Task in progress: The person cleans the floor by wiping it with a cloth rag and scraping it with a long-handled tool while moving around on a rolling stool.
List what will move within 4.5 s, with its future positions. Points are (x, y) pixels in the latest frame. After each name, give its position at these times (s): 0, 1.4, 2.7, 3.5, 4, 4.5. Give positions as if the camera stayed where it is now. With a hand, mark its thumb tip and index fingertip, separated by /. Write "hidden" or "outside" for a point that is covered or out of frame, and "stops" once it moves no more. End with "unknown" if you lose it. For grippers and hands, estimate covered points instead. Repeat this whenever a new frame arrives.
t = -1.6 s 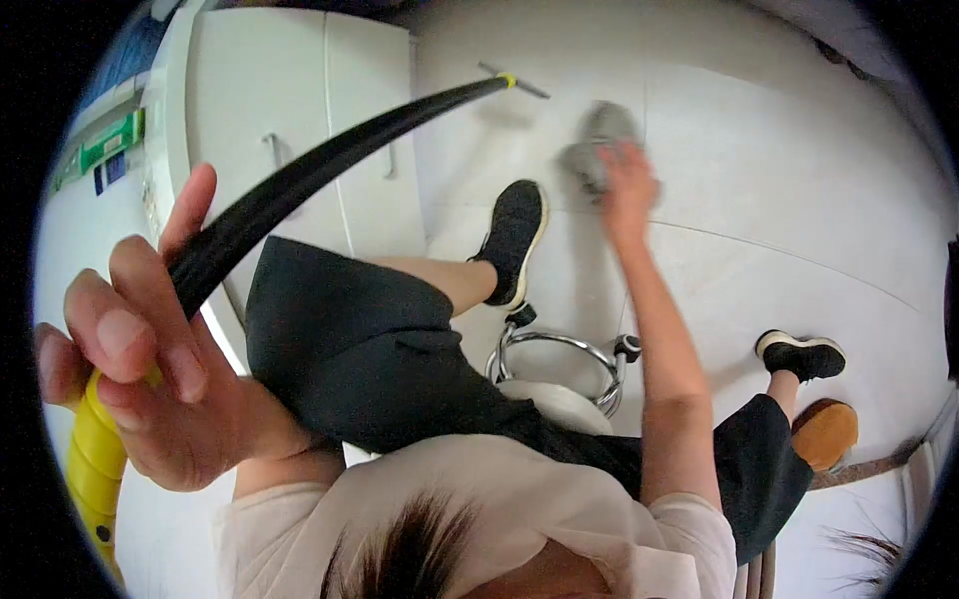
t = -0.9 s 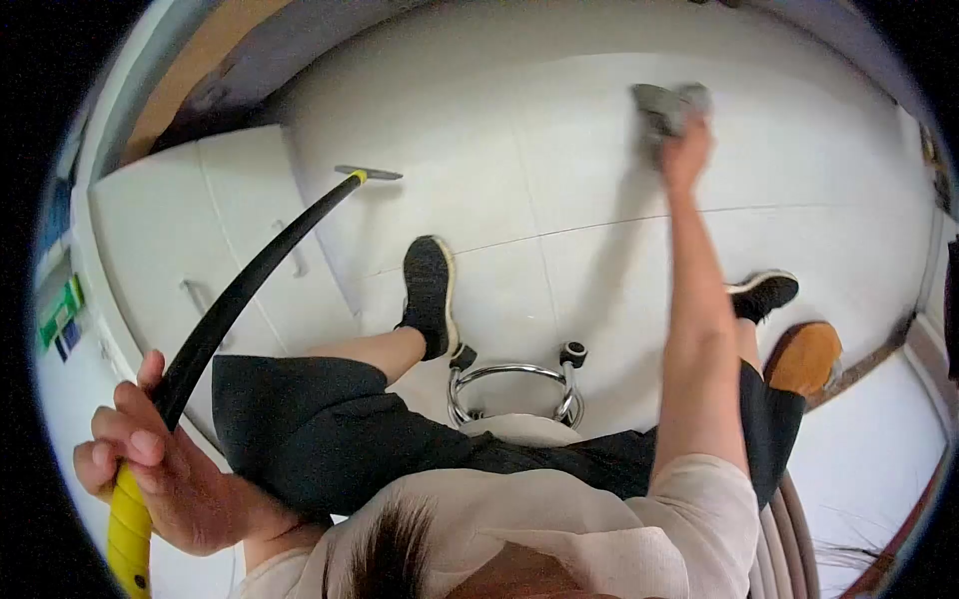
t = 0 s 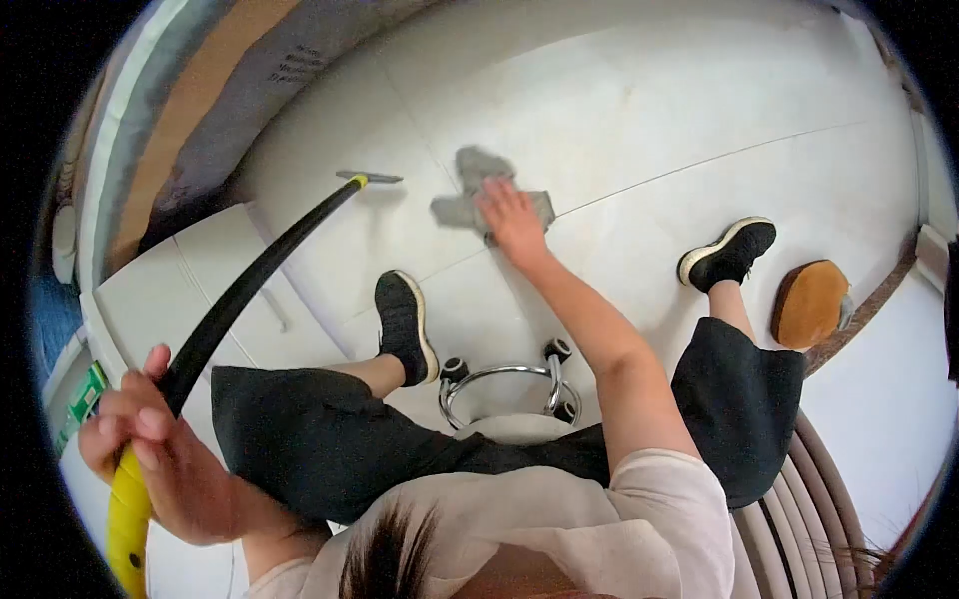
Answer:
gray cloth rag: (482, 198) (823, 310) (544, 43) outside (543, 110) (679, 91)
long black scraper with yellow grip: (243, 288) outside hidden (144, 101) (295, 6) outside
right hand: (509, 207)/(496, 187) (833, 338)/(850, 295) (562, 80)/(544, 53) (577, 14)/outside (570, 140)/(550, 120) (675, 130)/(667, 110)

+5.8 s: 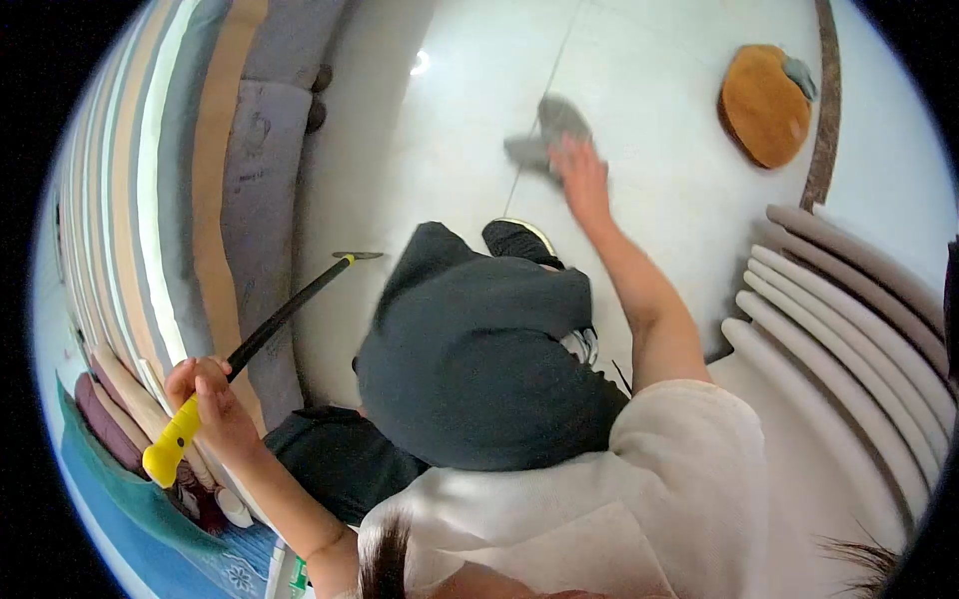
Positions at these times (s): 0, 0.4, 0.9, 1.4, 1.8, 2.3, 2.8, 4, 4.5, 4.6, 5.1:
gray cloth rag: (551, 141) (610, 188) (641, 314) (673, 332) (676, 283) (684, 140) (655, 196) outside (515, 70) (538, 17) (440, 117)
long black scraper with yellow grip: (262, 332) (288, 390) (313, 470) (330, 289) (381, 128) (351, 74) (360, 15) (254, 9) (253, 22) (247, 17) (185, 53)
left hand: (201, 376)/(190, 358) (179, 502)/(159, 479) outside/(176, 590) (103, 386)/(72, 305) (168, 117)/(179, 55) unknown
right hand: (573, 175)/(557, 153) (619, 225)/(609, 202) (644, 344)/(650, 321) (667, 340)/(689, 339) (661, 283)/(684, 282) (682, 169)/(708, 149) (649, 213)/(673, 193) (582, 7)/outside (543, 63)/(519, 54) (564, 23)/(544, 8) (474, 112)/(440, 100)

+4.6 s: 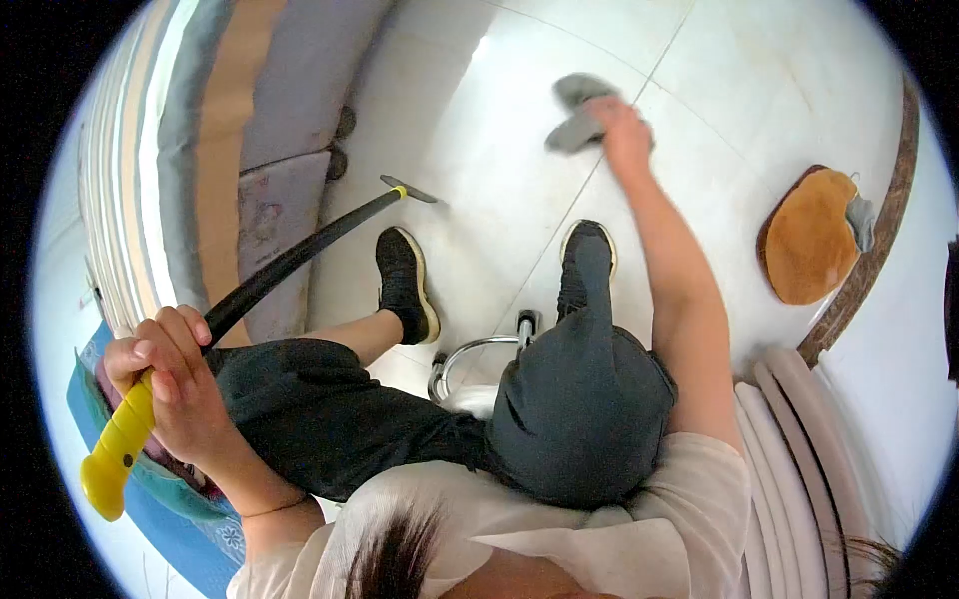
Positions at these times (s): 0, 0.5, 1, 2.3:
gray cloth rag: (586, 114) (467, 209) (510, 86) (598, 467)
long black scraper with yellow grip: (262, 280) (212, 300) (163, 381) (785, 437)
left hand: (158, 389)/(148, 348) (143, 395)/(134, 357) (131, 407)/(120, 383) (297, 426)/(345, 374)
right hand: (610, 129)/(594, 107) (499, 215)/(469, 197) (520, 126)/(516, 84) (747, 473)/(748, 422)

